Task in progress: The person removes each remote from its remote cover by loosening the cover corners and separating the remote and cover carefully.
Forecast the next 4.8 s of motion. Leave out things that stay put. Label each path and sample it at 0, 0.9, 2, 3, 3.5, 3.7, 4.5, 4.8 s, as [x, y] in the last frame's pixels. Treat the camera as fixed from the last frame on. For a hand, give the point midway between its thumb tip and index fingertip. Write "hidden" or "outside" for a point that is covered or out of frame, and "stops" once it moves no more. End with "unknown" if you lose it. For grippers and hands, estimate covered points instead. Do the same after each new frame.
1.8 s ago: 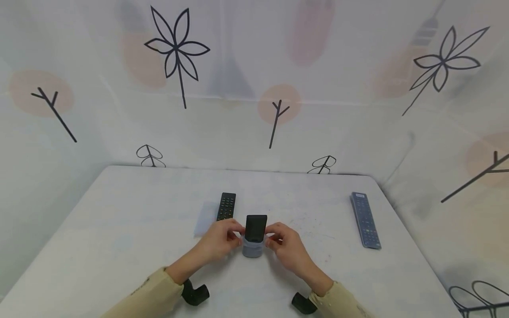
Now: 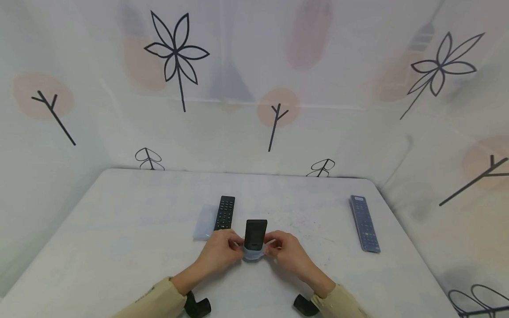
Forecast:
black remote control: [254, 238] [254, 238] [259, 236] [261, 235] [265, 231] [266, 227] [271, 225] [271, 229]
translucent silicone remote cover: [254, 254] [254, 256] [255, 253] [252, 248] [248, 236] [246, 230] [246, 225] [247, 225]
left hand: [249, 250] [251, 252] [252, 246] [257, 236] [252, 231] stops
right hand: [270, 247] [267, 236] [273, 225] [276, 223] [284, 220] [287, 218] [294, 219] [289, 226]

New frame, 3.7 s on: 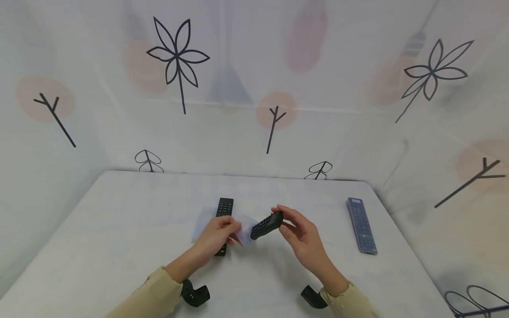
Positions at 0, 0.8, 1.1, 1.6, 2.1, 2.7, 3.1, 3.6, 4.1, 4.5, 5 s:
black remote control: [264, 227] [269, 225] [270, 230] [268, 232] [270, 231] [271, 231] [271, 230] [273, 230] stops
translucent silicone remote cover: [244, 231] [245, 225] [246, 225] [243, 228] [243, 228] [242, 226] [242, 226] [243, 226] [241, 224] stops
left hand: [248, 228] [249, 227] [251, 229] [248, 225] [246, 223] [242, 221] [240, 221] [239, 221] [238, 220] [234, 220] [232, 218]
right hand: [285, 218] [292, 219] [287, 227] [285, 228] [290, 228] unknown

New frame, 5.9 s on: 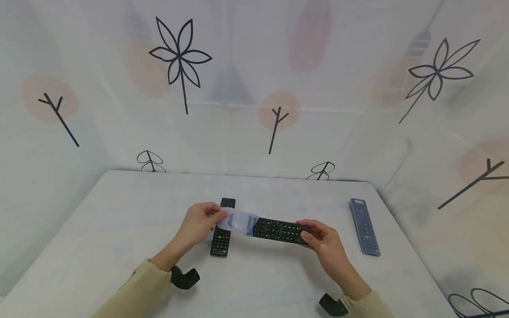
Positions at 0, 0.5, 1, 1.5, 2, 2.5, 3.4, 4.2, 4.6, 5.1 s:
black remote control: [282, 231] [282, 231] [283, 235] [287, 233] [290, 231] [291, 241] [288, 243] [282, 241] [277, 237] [273, 234]
translucent silicone remote cover: [239, 222] [239, 222] [238, 223] [230, 218] [229, 212] [234, 209] [240, 225] [242, 221] stops
left hand: [233, 216] [231, 215] [231, 214] [227, 214] [231, 212] [234, 208] [245, 211] [247, 206] stops
right hand: [306, 230] [308, 231] [308, 232] [313, 232] [316, 226] [319, 223] [309, 220] [301, 219] [295, 215] [288, 212]

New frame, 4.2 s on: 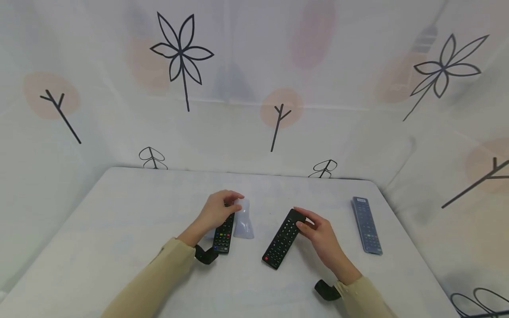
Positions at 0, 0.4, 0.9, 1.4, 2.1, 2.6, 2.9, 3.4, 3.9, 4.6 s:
black remote control: [284, 238] [279, 235] [275, 232] [269, 227] [266, 223] stops
right hand: [303, 217] [297, 213] [289, 210] [283, 208] [279, 207] [276, 208] [275, 208] [278, 207] [286, 206] [309, 209]

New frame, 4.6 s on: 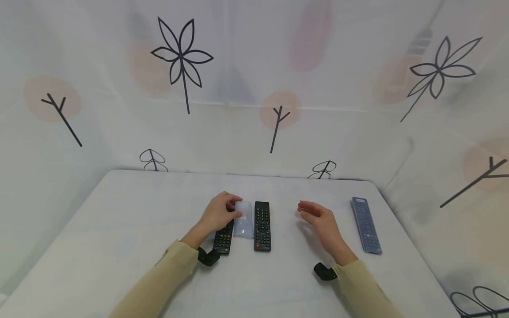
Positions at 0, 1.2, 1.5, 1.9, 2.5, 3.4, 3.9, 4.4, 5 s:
remote in bluish translucent cover: [367, 225] [367, 225] [367, 225] [367, 225] [365, 225] [362, 222] [356, 222] [346, 221] [327, 224]
right hand: [308, 209] [369, 219] [380, 222] [379, 228] [381, 227] [378, 225] [373, 224] [361, 223] [340, 225]

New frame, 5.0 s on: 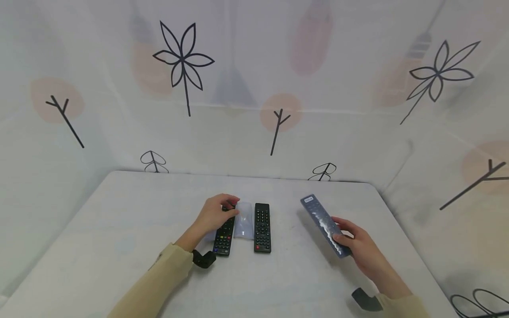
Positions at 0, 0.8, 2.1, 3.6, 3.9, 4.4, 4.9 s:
remote in bluish translucent cover: [326, 226] [291, 239] [273, 244] [262, 249] [257, 248] [252, 241] [252, 241]
left hand: [246, 207] [259, 218] [262, 220] stops
right hand: [340, 228] [306, 241] [284, 251] [268, 255] [264, 255] [273, 230] [269, 222]

